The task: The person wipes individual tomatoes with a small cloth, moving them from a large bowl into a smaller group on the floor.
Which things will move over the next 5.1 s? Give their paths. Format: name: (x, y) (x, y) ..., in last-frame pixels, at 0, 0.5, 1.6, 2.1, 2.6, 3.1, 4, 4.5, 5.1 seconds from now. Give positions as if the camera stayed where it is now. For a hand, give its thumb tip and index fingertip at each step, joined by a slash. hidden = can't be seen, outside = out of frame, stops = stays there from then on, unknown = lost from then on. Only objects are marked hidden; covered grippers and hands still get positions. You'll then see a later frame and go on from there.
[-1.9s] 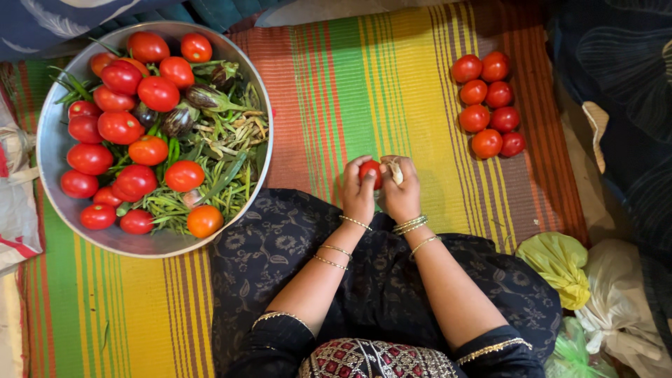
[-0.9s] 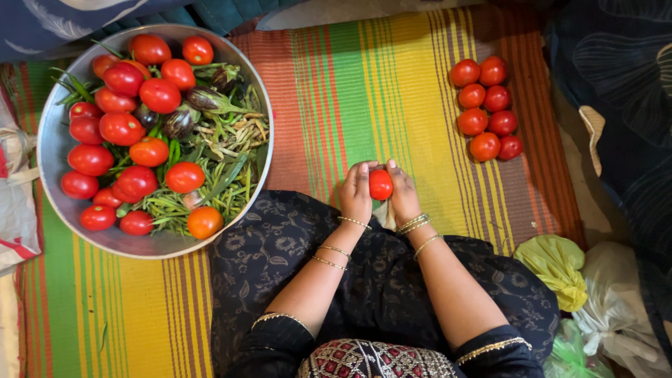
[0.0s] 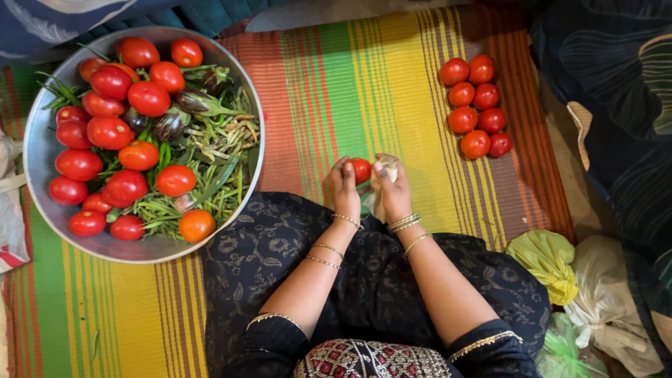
red tomato: (359, 170) (378, 173) (382, 178) (374, 179) (370, 178) (373, 172) (536, 154) (520, 160) (518, 158)
small cream cloth: (378, 191) (386, 212) (381, 209) (381, 207) (382, 207) (392, 172) (528, 187) (517, 177) (516, 178)
left hand: (346, 165)/(347, 159) (386, 183)/(379, 157) (363, 167)/(379, 162) (362, 166)/(371, 167) (344, 165)/(368, 169) (345, 160)/(364, 161) (390, 179)/(395, 183) (402, 196)/(401, 197) (404, 201)/(401, 201)
right hand: (378, 165)/(378, 157) (387, 158)/(381, 164) (400, 158)/(391, 164) (377, 165)/(374, 171) (386, 160)/(380, 173) (373, 178)/(375, 161) (522, 155)/(536, 146) (501, 162)/(523, 155) (505, 162)/(532, 151)

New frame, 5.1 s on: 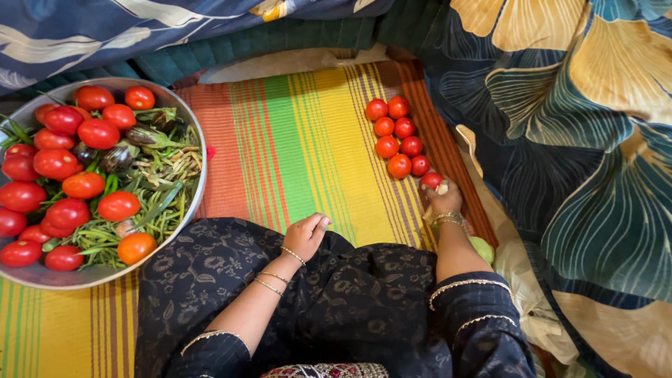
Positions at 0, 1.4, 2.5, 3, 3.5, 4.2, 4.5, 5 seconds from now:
small cream cloth: (435, 200) (370, 187) (335, 229) (306, 225) (296, 219) (292, 221) (293, 220) (296, 212)
orange-red tomato: (119, 206) (119, 206) (119, 206) (119, 206) (119, 206) (104, 199) (110, 200) (108, 192)
left hand: (327, 220)/(326, 221) (376, 273)/(377, 255) (319, 243)/(328, 237) (300, 215)/(297, 207) (162, 171)/(156, 167) (130, 199)/(94, 186) (132, 203)/(99, 189) (141, 181)/(94, 178)
right hand: (423, 186)/(444, 175) (381, 180)/(396, 153) (346, 228)/(361, 196) (305, 228)/(304, 211) (291, 222)/(296, 215) (286, 224)/(294, 220) (288, 223)/(298, 218) (291, 217)/(301, 212)

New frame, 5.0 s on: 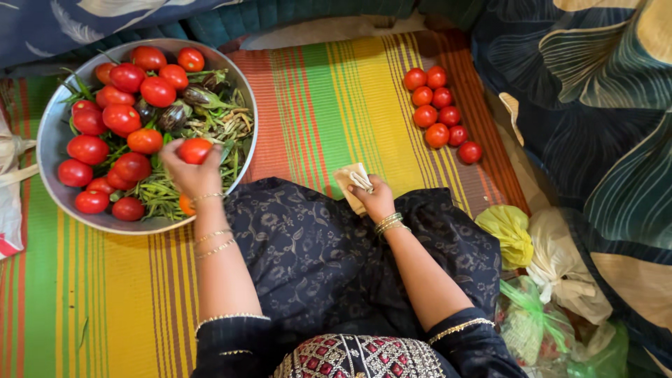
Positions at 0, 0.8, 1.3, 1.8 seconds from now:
small cream cloth: (354, 185) (476, 175) (465, 173) (463, 172)
orange-red tomato: (195, 151) (344, 165) (349, 165) (352, 162)
left hand: (219, 145)/(179, 139) (324, 153)/(340, 160) (333, 153)/(342, 160) (335, 150)/(345, 155)
right hand: (350, 189)/(358, 186) (487, 160)/(500, 153) (469, 164)/(491, 152) (465, 162)/(486, 146)

